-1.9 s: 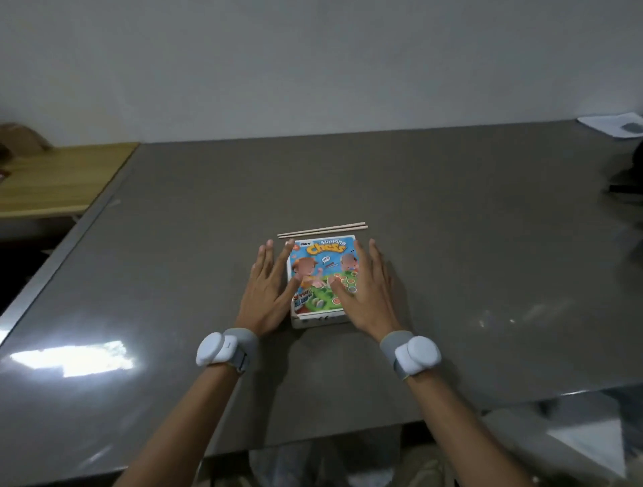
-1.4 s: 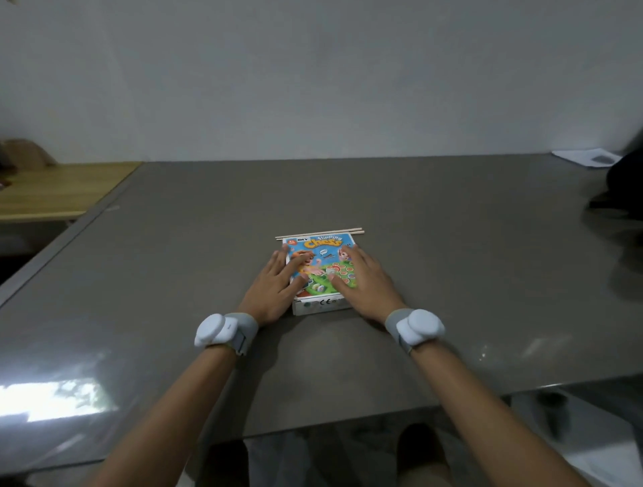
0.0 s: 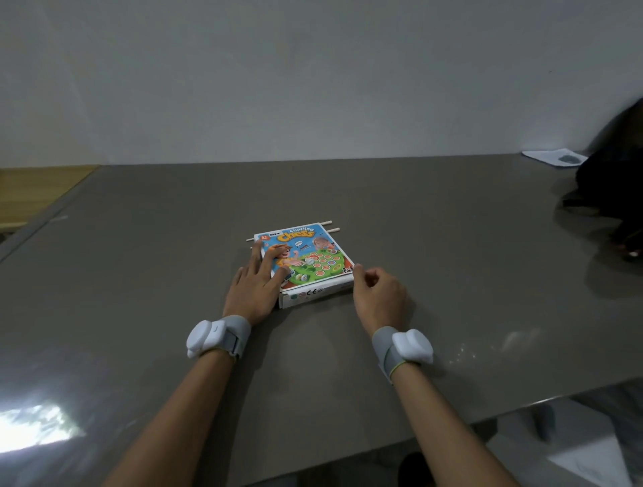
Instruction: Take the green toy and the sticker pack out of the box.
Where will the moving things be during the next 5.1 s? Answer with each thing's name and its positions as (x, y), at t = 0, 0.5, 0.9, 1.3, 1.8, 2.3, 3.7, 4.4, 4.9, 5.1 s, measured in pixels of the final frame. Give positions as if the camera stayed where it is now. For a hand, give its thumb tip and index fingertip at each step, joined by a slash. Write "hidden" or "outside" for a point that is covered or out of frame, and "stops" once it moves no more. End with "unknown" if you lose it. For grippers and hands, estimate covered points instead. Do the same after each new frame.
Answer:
green grooved toy tray: hidden hidden hidden hidden (302, 294) (312, 304) (311, 303) (324, 315) (337, 335) (291, 331)
clear zip sticker bag: hidden hidden hidden hidden hidden hidden (313, 301) (326, 308) (329, 313) (292, 312)
left hand: (283, 278)/(286, 273) (279, 281)/(283, 274) (281, 276)/(285, 273) (280, 275)/(285, 266) (282, 275)/(286, 273) (282, 276)/(287, 271) (283, 272)/(284, 253) (285, 272)/(288, 259) (249, 251)/(258, 244) (190, 250)/(211, 249)
right hand: (362, 262)/(360, 280) (350, 281)/(360, 288) (317, 302)/(320, 302) (312, 300)/(313, 291) (308, 298)/(316, 294) (319, 308)/(331, 310) (300, 308)/(329, 298) (325, 338)/(354, 319) (348, 363)/(378, 334) (306, 360)/(338, 327)

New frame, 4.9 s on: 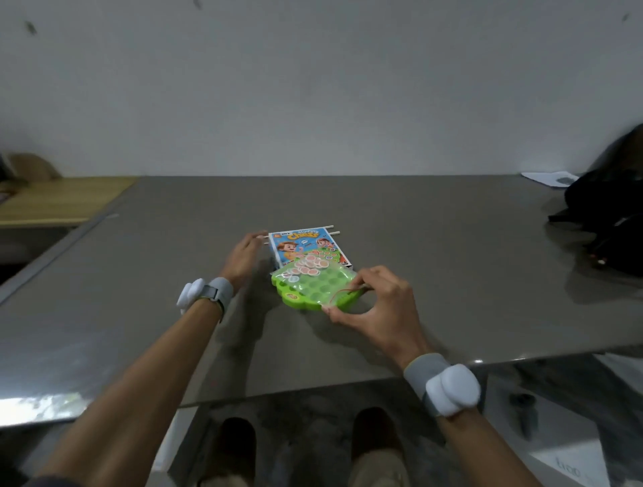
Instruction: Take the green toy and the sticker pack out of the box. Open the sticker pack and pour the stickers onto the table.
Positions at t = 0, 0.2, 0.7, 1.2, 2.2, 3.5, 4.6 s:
green grooved toy tray: (316, 285) (285, 280) (177, 287) (167, 275) stops
clear zip sticker bag: (314, 275) (287, 271) (179, 279) (170, 269) (171, 266) (204, 251) (200, 271)
left hand: (261, 239)/(269, 236) (218, 233)/(232, 235) (115, 289)/(125, 297) (115, 283)/(120, 285) (209, 264)/(199, 263) (201, 256)/(198, 261) (202, 259)/(203, 268)
right hand: (325, 309)/(350, 293) (295, 304)/(320, 286) (195, 299)/(221, 280) (190, 285)/(204, 271) (238, 277)/(234, 260) (209, 246)/(208, 253) (205, 246)/(203, 255)

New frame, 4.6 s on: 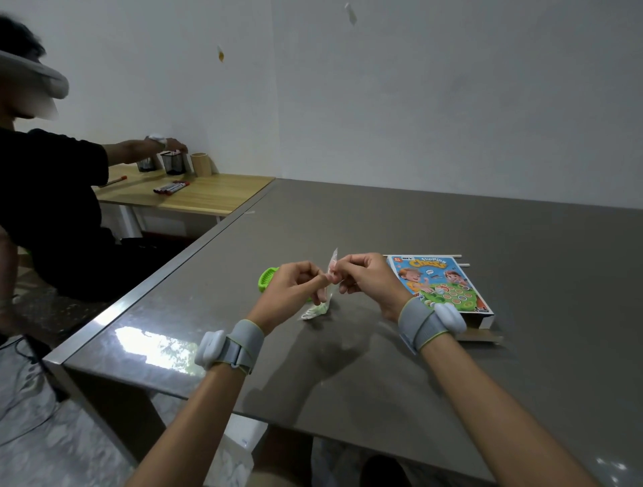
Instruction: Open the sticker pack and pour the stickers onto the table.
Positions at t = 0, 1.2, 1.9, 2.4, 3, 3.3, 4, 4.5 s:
clear zip sticker bag: (325, 289) (338, 294) (344, 276) (372, 258) (387, 268) (395, 286) (395, 284) (384, 283)
left hand: (328, 277)/(327, 286) (326, 269)/(325, 278) (333, 247)/(321, 257) (352, 228)/(344, 243) (336, 258)/(338, 268) (328, 272)/(333, 284) (329, 284)/(339, 289) (330, 282)/(338, 290)
right hand: (333, 264)/(329, 274) (351, 269)/(366, 277) (370, 249)/(374, 258) (340, 316)/(360, 249) (407, 294)/(404, 255) (413, 304)/(408, 260) (420, 290)/(396, 244) (417, 269)/(370, 246)

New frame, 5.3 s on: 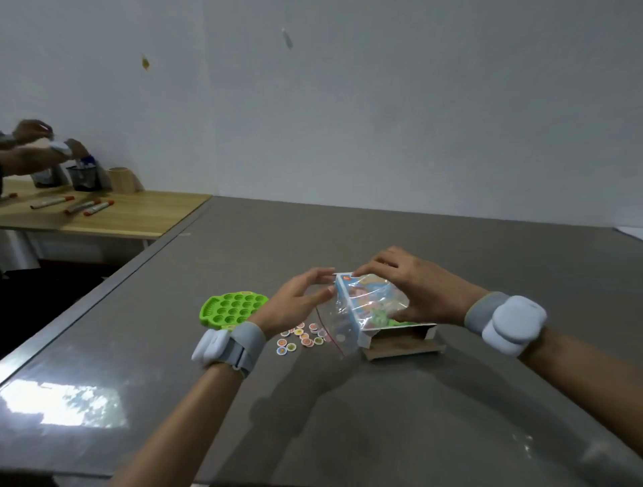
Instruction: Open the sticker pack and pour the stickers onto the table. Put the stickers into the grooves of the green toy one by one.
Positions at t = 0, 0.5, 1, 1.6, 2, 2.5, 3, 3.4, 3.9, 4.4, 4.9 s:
clear zip sticker bag: (361, 310) (366, 283) (382, 292) (396, 298) (389, 300) stops
round red picture sticker: hidden hidden hidden hidden hidden hidden hidden (313, 325) (316, 321) (272, 304) (253, 287)
left hand: (332, 288)/(336, 276) (339, 285)/(344, 282) (359, 298)/(362, 296) (370, 293)/(365, 303) (360, 287)/(354, 295) (316, 309)/(313, 312) (312, 331)/(300, 323) (312, 333)/(301, 332) (302, 324)/(294, 326) (248, 292)/(246, 294) (230, 282)/(230, 284)
right hand: (388, 315)/(357, 272) (390, 295)/(400, 231) (401, 266)/(397, 267) (392, 274)/(396, 276) (391, 275)/(396, 269) (358, 290)/(357, 283) (326, 321)/(324, 317) (313, 321)/(316, 319) (314, 314)/(318, 315) (275, 301)/(278, 304) (255, 286)/(259, 288)

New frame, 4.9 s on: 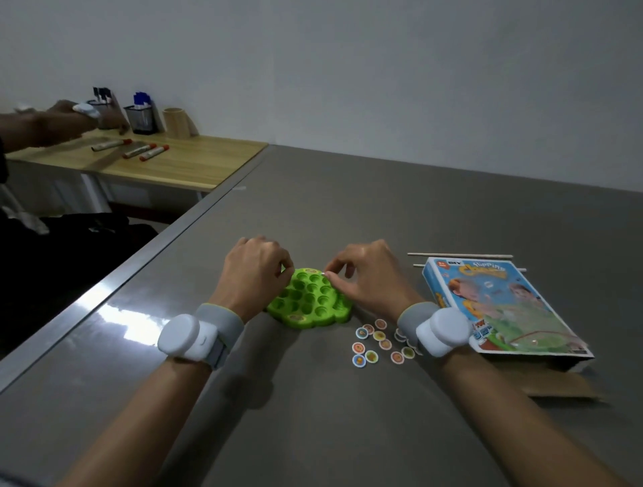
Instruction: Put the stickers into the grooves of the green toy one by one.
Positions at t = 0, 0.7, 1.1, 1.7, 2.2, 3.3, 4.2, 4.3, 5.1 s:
round red picture sticker: (397, 357) (397, 357) (397, 357) (397, 357) (395, 356) (359, 322) (312, 290) stops
round red picture sticker: (359, 347) (359, 347) (359, 347) hidden hidden (331, 323) hidden hidden hidden
left hand: (294, 261)/(292, 263) (295, 266)/(293, 263) (321, 279)/(323, 273) (372, 340)/(363, 326) (361, 337)/(355, 327) (330, 317)/(329, 317) (286, 277)/(278, 275) (288, 277)/(279, 275) (326, 302)/(326, 299)
right hand: (326, 270)/(329, 272) (319, 274)/(317, 273) (351, 278)/(348, 279) (399, 355)/(400, 345) (391, 350)/(394, 345) (360, 317)/(360, 316) (316, 288)/(314, 288) (314, 286)/(310, 285) (364, 302)/(357, 302)

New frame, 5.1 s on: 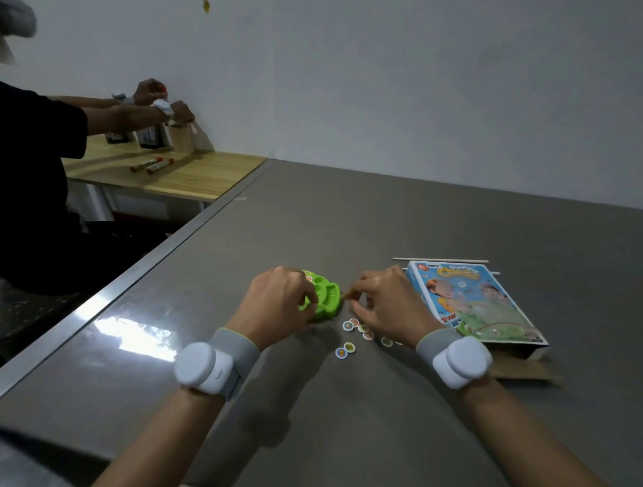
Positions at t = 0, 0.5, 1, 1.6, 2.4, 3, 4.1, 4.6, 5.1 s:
round blue picture sticker: (341, 352) (343, 354) (336, 348) (278, 291) (277, 291) hidden (280, 293) hidden hidden
round yellow picture sticker: (350, 347) (350, 347) (350, 342) (313, 295) (302, 295) hidden hidden hidden (303, 298)
small round picture sticker: hidden hidden hidden hidden hidden hidden (366, 321) (356, 325) (312, 312)
small round picture sticker: hidden hidden hidden hidden hidden hidden (352, 324) (340, 323) (281, 308)
left hand: (315, 297)/(316, 295) (348, 348)/(339, 335) (340, 339)/(337, 331) (282, 285)/(279, 279) (281, 286)/(277, 280) (300, 293)/(302, 289) (351, 315)/(341, 310) (339, 314)/(336, 308) (279, 300)/(280, 296)
right hand: (349, 298)/(344, 299) (355, 341)/(346, 332) (352, 338)/(351, 332) (315, 292)/(314, 290) (305, 293)/(305, 290) (345, 298)/(341, 297) (359, 319)/(369, 321) (355, 321)/(363, 322) (314, 311)/(314, 309)

